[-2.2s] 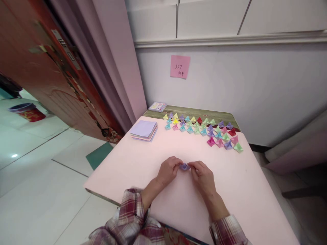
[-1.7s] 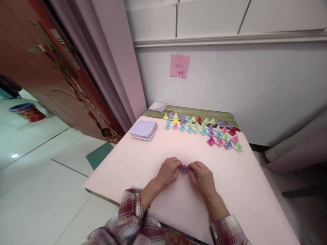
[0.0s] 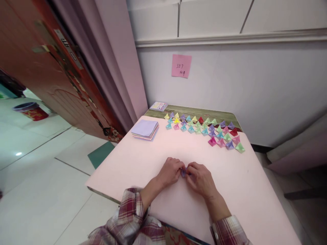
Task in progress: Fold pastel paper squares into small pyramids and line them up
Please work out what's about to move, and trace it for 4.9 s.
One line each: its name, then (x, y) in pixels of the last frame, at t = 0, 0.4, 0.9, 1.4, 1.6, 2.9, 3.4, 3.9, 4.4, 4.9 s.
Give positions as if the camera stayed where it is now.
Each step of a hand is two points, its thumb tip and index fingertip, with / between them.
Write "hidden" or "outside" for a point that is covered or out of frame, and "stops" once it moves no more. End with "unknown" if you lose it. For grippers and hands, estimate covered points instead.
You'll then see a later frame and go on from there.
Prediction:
small purple origami pyramid: (183, 172) (185, 173) (186, 171) (186, 172) (186, 173) (187, 170) (187, 169) (187, 169) (186, 169) (188, 163)
left hand: (179, 170)/(184, 172) (179, 172)/(183, 172) (184, 174)/(186, 171) (180, 170)/(184, 170) (180, 169)/(185, 171) (185, 170)/(185, 170) (183, 167)/(185, 169) (184, 168)/(185, 170) (184, 168)/(185, 169) (183, 164)/(188, 159)
right hand: (188, 174)/(187, 174) (190, 172)/(190, 175) (189, 173)/(189, 172) (189, 173)/(190, 172) (189, 173)/(189, 173) (192, 172)/(188, 171) (191, 171)/(189, 169) (192, 172)/(189, 168) (192, 172)/(188, 168) (195, 169)/(192, 170)

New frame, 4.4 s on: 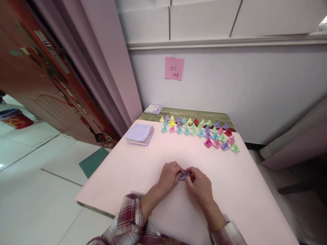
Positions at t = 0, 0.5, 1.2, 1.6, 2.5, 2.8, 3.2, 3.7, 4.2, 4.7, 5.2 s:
small purple origami pyramid: (184, 174) (186, 169) (199, 137) stops
lavender paper square: (139, 133) (139, 133) (139, 133) (139, 133) (139, 133) (139, 133) (139, 133) (140, 133) (175, 136) (184, 149) (182, 149)
left hand: (182, 174)/(183, 175) (181, 169)/(185, 163) (167, 162)/(170, 165) (167, 161)/(169, 163) (146, 145)/(144, 135) (143, 143)/(142, 136) (143, 143)/(142, 136) (140, 138)/(141, 138) (168, 148)/(172, 148) (172, 154)/(175, 154) (172, 153)/(174, 145)
right hand: (190, 177)/(187, 173) (193, 174)/(191, 174) (201, 142)/(199, 143) (197, 154)/(196, 156) (191, 170)/(191, 172) (191, 170)/(191, 172) (191, 169)/(191, 172) (191, 170)/(191, 172) (192, 168)/(192, 170) (194, 160)/(195, 149) (192, 152)/(194, 149)

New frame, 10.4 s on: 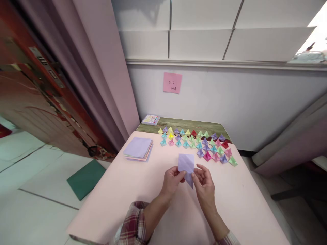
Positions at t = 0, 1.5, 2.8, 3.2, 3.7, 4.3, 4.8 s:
lavender paper square: (186, 167) (187, 171) (185, 171) (189, 180) (187, 188) (189, 174) (188, 175)
left hand: (187, 172)/(186, 173) (185, 169)/(182, 163) (187, 174)/(184, 173) (191, 183)/(188, 182) (185, 172)/(181, 180) (184, 173)/(183, 176) (184, 174)/(187, 176)
right hand: (192, 174)/(196, 166) (193, 180)/(192, 175) (196, 173)/(196, 177) (189, 177)/(190, 178) (185, 184)/(190, 188) (197, 168)/(190, 173) (193, 173)/(188, 175)

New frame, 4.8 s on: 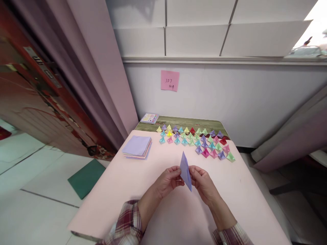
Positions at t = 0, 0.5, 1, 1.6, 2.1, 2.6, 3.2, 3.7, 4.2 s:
lavender paper square: (185, 171) (185, 173) (186, 175) (186, 176) (186, 172) (185, 172) (183, 178) (182, 175) (180, 175)
left hand: (182, 170)/(184, 172) (182, 171)/(185, 173) (181, 172)/(185, 174) (181, 172)/(181, 176) (184, 167)/(185, 171) (188, 175)/(187, 168) (183, 175)/(183, 166) (179, 176)/(184, 168) (173, 177)/(179, 175)
right hand: (190, 169)/(185, 171) (188, 174)/(185, 171) (189, 176)/(185, 173) (188, 176)/(185, 173) (188, 172)/(187, 176) (190, 173)/(188, 175) (192, 177)/(187, 172) (190, 177)/(185, 173) (187, 181)/(182, 175)

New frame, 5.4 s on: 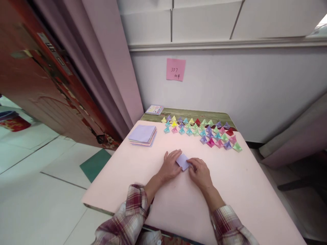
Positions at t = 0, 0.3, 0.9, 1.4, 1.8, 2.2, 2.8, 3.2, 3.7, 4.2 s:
left hand: (181, 169)/(184, 154) (179, 168)/(184, 159) (181, 165)/(183, 162) (181, 161)/(182, 163) (179, 159)/(178, 161) (178, 158)/(177, 161) (179, 161)/(185, 160) (180, 161)/(187, 160) (178, 162)/(186, 158) (179, 163)/(184, 163)
right hand: (192, 167)/(187, 161) (192, 168)/(187, 161) (189, 165)/(187, 162) (189, 163)/(188, 164) (188, 159)/(190, 163) (188, 158)/(190, 162) (189, 162)/(185, 160) (189, 163)/(184, 162) (186, 161)/(190, 162) (184, 166)/(189, 165)

